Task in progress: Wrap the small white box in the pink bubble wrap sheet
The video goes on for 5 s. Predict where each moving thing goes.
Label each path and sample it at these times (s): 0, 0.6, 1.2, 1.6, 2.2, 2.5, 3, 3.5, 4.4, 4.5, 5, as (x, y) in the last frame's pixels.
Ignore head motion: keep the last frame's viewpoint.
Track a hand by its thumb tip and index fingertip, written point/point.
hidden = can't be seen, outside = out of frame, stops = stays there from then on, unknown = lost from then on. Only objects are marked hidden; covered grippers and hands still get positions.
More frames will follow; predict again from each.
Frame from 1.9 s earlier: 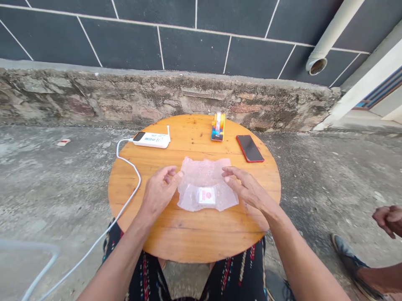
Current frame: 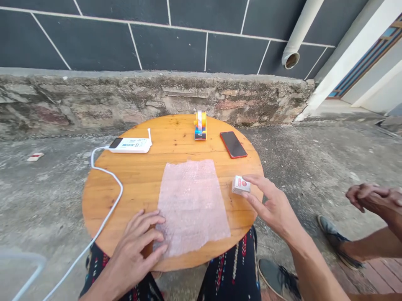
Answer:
pink bubble wrap sheet: (192, 206) (189, 200) (187, 199) (185, 201) (188, 199) (189, 200) (191, 201) (190, 200) (181, 200) (177, 200) (185, 184)
left hand: (162, 242)/(160, 242) (175, 239)/(184, 231) (169, 225)/(176, 216) (176, 212)/(179, 190) (175, 213)/(178, 192) (176, 214)/(178, 192) (175, 217)/(178, 192) (175, 216)/(178, 192) (152, 165)/(156, 163) (150, 165)/(154, 162) (160, 166)/(163, 167)
right hand: (244, 194)/(240, 179) (210, 214)/(204, 212) (205, 221)/(196, 217) (183, 200)/(179, 185) (204, 235)/(193, 219) (214, 224)/(207, 214) (199, 164)/(200, 159) (198, 180)/(201, 169) (196, 168)/(198, 163) (197, 168)/(198, 163) (206, 165)/(208, 159)

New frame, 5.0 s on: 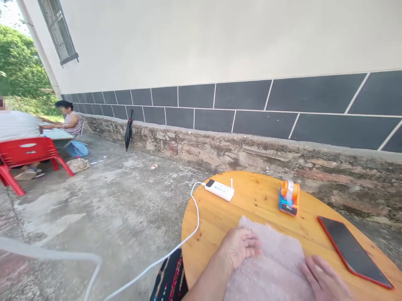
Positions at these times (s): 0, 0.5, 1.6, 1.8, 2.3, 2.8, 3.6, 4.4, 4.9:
small white box with red logo: (401, 300) (401, 300) (401, 300) (401, 300) (401, 300) outside (269, 278) (269, 279) (270, 282)
pink bubble wrap sheet: (270, 268) (271, 292) (271, 292) (268, 276) (266, 292) (267, 292) (263, 296) (264, 297) (265, 300)
left hand: (250, 229)/(252, 231) (251, 234)/(252, 232) (266, 252)/(271, 244) outside outside outside stops
right hand: (311, 263)/(308, 253) (307, 267)/(305, 257) outside outside/(278, 293) outside outside (274, 296)/(269, 265) (275, 297)/(269, 267) (275, 300)/(268, 269)

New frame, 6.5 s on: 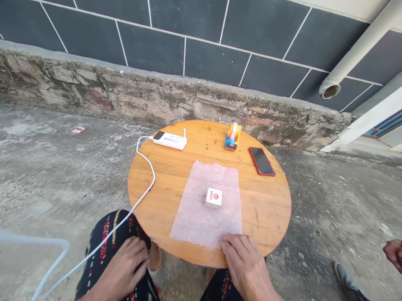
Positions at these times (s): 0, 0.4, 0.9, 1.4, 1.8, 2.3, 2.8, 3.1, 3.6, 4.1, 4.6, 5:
pink bubble wrap sheet: (209, 206) (210, 198) (215, 188) (216, 186) (216, 186) (216, 189) (219, 189) (219, 188) (216, 190) (217, 188) stops
right hand: (229, 249)/(220, 246) (237, 237)/(230, 239) (236, 225)/(238, 202) (234, 198)/(233, 193) (234, 196)/(233, 193) (234, 200)/(234, 194) (240, 211)/(237, 199) (217, 213)/(209, 200) (216, 210)/(210, 205) (217, 208)/(209, 203) stops

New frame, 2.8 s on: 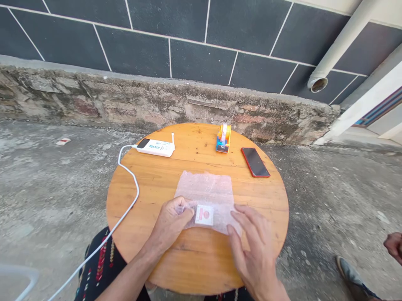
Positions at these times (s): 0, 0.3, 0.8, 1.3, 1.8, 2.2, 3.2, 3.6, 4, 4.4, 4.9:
pink bubble wrap sheet: (206, 201) (207, 199) (204, 202) (205, 199) (206, 200) (205, 197) (209, 195) (209, 192) (210, 196) (210, 193) (209, 192)
left hand: (194, 210)/(184, 216) (194, 210)/(186, 216) (172, 210)/(165, 219) (170, 222)/(170, 219) (185, 215)/(180, 220) (184, 215)/(176, 208) (193, 213)/(193, 216) (192, 213)/(194, 213) (199, 219)/(201, 218) (197, 225)/(209, 222) (196, 231)/(210, 222)
right hand: (230, 226)/(226, 212) (206, 230)/(196, 215) (204, 226)/(197, 220) (205, 224)/(196, 219) (205, 224)/(198, 220) (205, 222)/(197, 218) (204, 223)/(197, 220) (205, 222)/(196, 221) (207, 222)/(197, 221) (210, 222)/(205, 211) (213, 225)/(202, 206)

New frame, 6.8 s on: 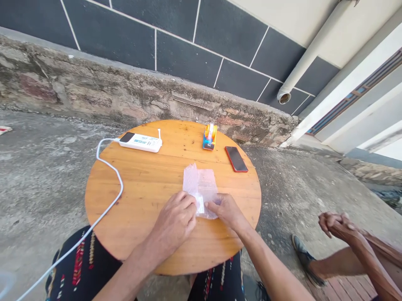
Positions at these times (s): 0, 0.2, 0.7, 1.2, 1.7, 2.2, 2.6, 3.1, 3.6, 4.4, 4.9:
left hand: (191, 210)/(195, 219) (191, 209)/(195, 218) (191, 209)/(196, 217) (191, 209)/(197, 216) (193, 209)/(198, 218) (193, 211)/(198, 217) (193, 210)/(199, 217) (189, 214)/(199, 217) (191, 207)/(195, 211) (191, 206)/(195, 211) (192, 206)/(206, 194)
right hand: (207, 203)/(213, 210) (207, 204)/(211, 209) (208, 205)/(211, 207) (209, 207)/(206, 204) (205, 211)/(200, 197) (207, 207)/(204, 195) (205, 211)/(203, 196) (203, 212)/(198, 197) (204, 213)/(201, 193) (203, 213)/(198, 196) (205, 210)/(195, 196)

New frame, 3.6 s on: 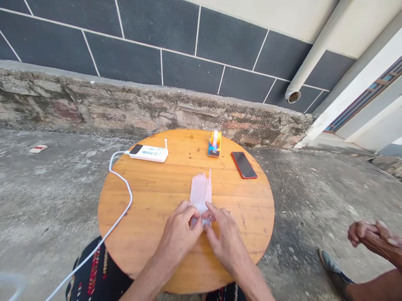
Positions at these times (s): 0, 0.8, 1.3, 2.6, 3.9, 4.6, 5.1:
pink bubble wrap sheet: (201, 197) (203, 197) (203, 197) (201, 207) (196, 212) (196, 218) (194, 216)
left hand: (196, 219)/(199, 223) (196, 218)/(199, 224) (197, 217)/(210, 205) (189, 240)/(207, 215) (195, 222)/(200, 229) (197, 202)/(195, 210) (189, 207)/(187, 215)
right hand: (210, 225)/(205, 204) (209, 225)/(203, 206) (210, 222)/(199, 207) (213, 230)/(201, 218) (199, 240)/(196, 222) (198, 235)/(196, 225) (199, 235)/(196, 222)

